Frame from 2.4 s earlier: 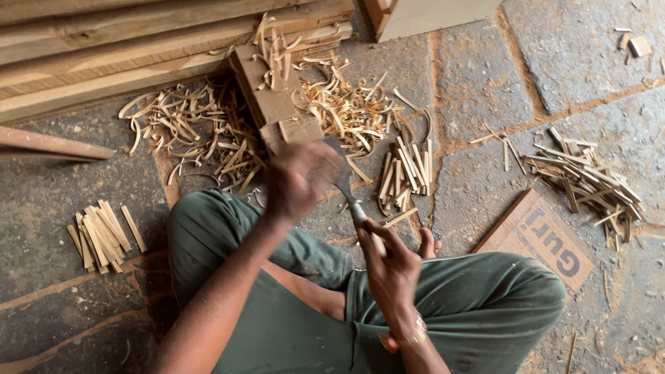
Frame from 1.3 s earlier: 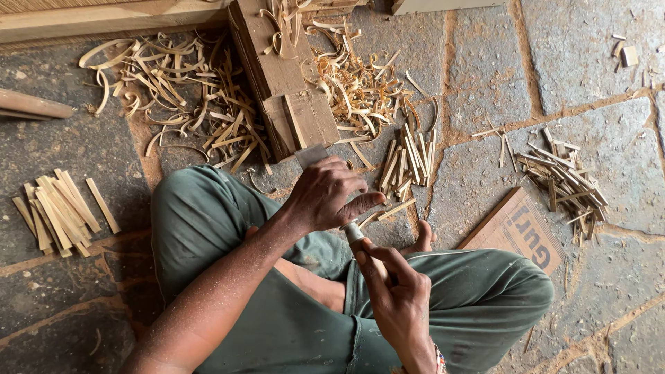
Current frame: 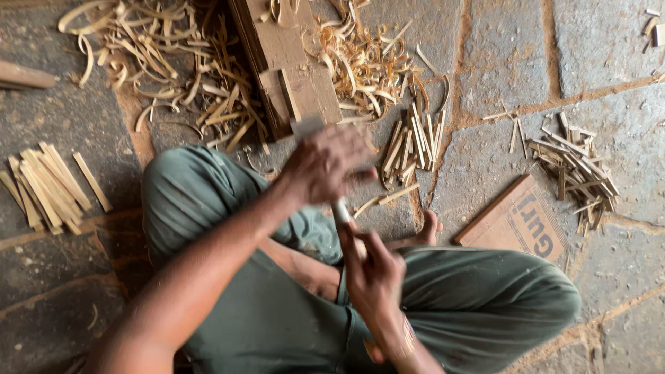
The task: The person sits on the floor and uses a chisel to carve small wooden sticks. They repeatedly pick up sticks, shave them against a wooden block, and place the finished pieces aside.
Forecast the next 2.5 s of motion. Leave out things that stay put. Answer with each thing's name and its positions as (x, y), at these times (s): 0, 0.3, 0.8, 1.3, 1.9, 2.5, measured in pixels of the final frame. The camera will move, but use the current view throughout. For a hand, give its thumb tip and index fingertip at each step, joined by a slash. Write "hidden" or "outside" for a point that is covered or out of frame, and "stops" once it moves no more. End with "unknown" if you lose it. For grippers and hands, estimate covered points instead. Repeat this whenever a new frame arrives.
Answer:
wide chisel with wooden handle: (336, 197) (337, 195) (325, 148) (389, 163) (431, 199) (410, 219)
small flat wooden stick: (290, 96) (290, 96) (287, 89) (285, 84) (333, 155) (26, 159)
left hand: (366, 183)/(368, 146) (361, 167)/(371, 121) (356, 133)/(365, 80) (290, 92)/(271, 92) (318, 147)/(314, 135) (40, 155)/(39, 157)
right hand: (348, 232)/(349, 234) (347, 221)/(348, 220) (331, 178)/(333, 179) (354, 180)/(354, 171) (341, 171)/(343, 165) (327, 170)/(337, 161)

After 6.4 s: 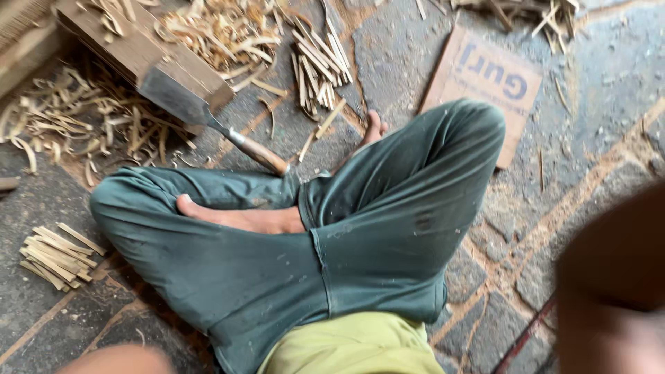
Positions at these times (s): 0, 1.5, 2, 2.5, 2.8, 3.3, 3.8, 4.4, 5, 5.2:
wide chisel with wooden handle: (216, 125) (219, 127) (279, 84) (259, 98) (250, 112) (245, 113) (248, 115) (247, 115) (240, 105) (232, 102)
small flat wooden stick: hidden (294, 104) (179, 78) (183, 84) (185, 89) (188, 89) (186, 87) (177, 85) (170, 83) (168, 83)
left hand: outside (282, 105)/(276, 88) (196, 91)/(195, 86) (214, 103)/(195, 92) (213, 108)/(197, 97) (219, 112)/(207, 102) (215, 114)/(212, 100) (206, 106)/(200, 91) (208, 103)/(177, 78) (253, 95)/(245, 83)
right hand: (614, 20)/outside (243, 164)/(243, 153) (283, 127)/(292, 121) (277, 137)/(288, 132) (277, 146)/(287, 139) (275, 151)/(285, 147) (272, 151)/(282, 146) (269, 152)/(282, 146) (279, 140)/(282, 115) (291, 146)/(291, 121)

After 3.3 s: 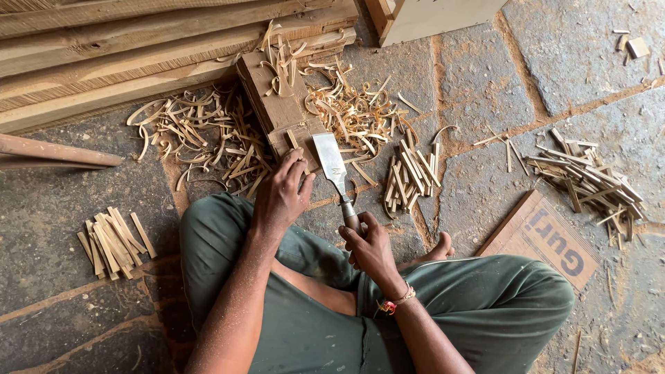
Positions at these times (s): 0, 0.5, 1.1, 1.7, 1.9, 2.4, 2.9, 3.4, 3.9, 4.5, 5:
wide chisel with wooden handle: (343, 195) (343, 196) (342, 196) (351, 194) (360, 200) (350, 230) (347, 226) (324, 183) (355, 208) (346, 230) (322, 182)
left hand: (309, 175)/(303, 163) (304, 174)/(307, 162) (301, 166)/(302, 152) (311, 170)/(298, 141) (363, 189)/(355, 173) (384, 217)/(353, 218) (386, 224)/(376, 198) (359, 168)/(359, 145) (393, 221)/(387, 198) (387, 221)/(381, 198) (367, 169)/(369, 139)
right hand: (342, 229)/(350, 228) (340, 228)/(347, 225) (338, 227)/(347, 225) (357, 226)/(364, 203) (369, 239)/(375, 216) (376, 269)/(376, 248) (374, 271)/(372, 262) (343, 219)/(342, 213) (385, 249)/(385, 238) (376, 269)/(373, 257) (345, 219)/(345, 220)

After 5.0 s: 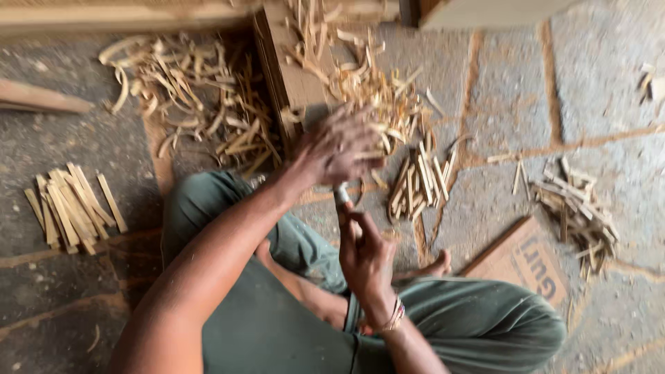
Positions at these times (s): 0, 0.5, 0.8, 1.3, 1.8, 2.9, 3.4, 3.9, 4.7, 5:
wide chisel with wooden handle: (338, 182) (360, 179) (353, 180) (340, 172) (342, 176) (364, 233) (359, 239) (349, 222) (379, 196) (356, 242)
small flat wooden stick: (312, 133) (312, 133) (296, 129) (278, 124) (283, 127) (313, 130) stops
left hand: (377, 166)/(384, 132) (265, 108)/(258, 103) (320, 127)/(308, 132) (275, 126)/(267, 128) (293, 126)/(280, 121) (391, 227)/(370, 212) (387, 237)/(370, 220) (379, 221)/(377, 186) (385, 229)/(389, 189) (388, 241)/(377, 217)
right hand: (347, 219)/(347, 219) (368, 219)/(370, 205) (354, 215)/(359, 205) (342, 206)/(339, 203) (346, 205)/(345, 202) (378, 270)/(379, 256) (371, 277)/(367, 267) (356, 255)/(354, 255) (385, 231)/(383, 218) (366, 279)/(366, 262)

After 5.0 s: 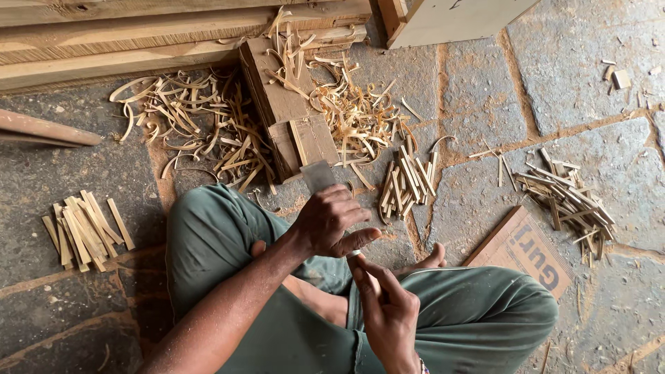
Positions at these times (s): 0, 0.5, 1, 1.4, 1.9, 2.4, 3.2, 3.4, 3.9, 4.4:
wide chisel with wooden handle: (348, 242) (337, 230) (327, 191) (347, 182) (349, 183) (349, 184) (354, 195) (351, 216) (350, 247) (348, 249)
left hand: (378, 237)/(367, 218) (356, 219)/(366, 196) (350, 167)/(353, 134) (303, 151)/(291, 153) (295, 147)/(292, 154) (296, 148)/(290, 161) (297, 133)/(288, 146) (352, 174)/(346, 170) (383, 238)/(350, 235) (381, 252)/(353, 234)
right hand: (361, 276)/(359, 260) (346, 257)/(347, 255) (337, 213)/(336, 209) (358, 214)/(358, 203) (360, 218)/(361, 205) (360, 220)/(360, 208) (368, 231)/(367, 221) (371, 258)/(369, 246) (365, 278)/(362, 262) (359, 279)/(357, 275)

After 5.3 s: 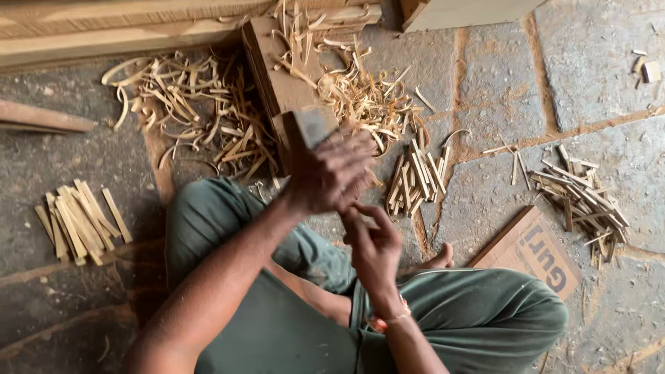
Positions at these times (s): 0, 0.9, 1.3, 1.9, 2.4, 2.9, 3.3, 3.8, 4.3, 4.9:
wide chisel with wooden handle: (339, 191) (354, 248) (338, 215) (347, 186) (358, 243) (351, 245) (342, 231) (333, 187) (358, 183) (352, 188)
left hand: (369, 174)/(370, 158) (387, 246)/(373, 228) (357, 199)/(372, 180) (376, 209)/(381, 183) (388, 244)/(373, 219) (380, 236)/(370, 219) (360, 221)/(374, 189) (364, 166)/(368, 123) (309, 136)/(295, 136) (301, 134)/(297, 140)
right hand: (353, 215)/(350, 210) (366, 278)/(365, 276) (347, 246)/(348, 250) (361, 213)/(357, 209) (372, 280)/(369, 263) (363, 276)/(362, 271) (355, 262)/(355, 263) (344, 211)/(343, 207) (371, 224)/(368, 215) (364, 223)/(362, 215)

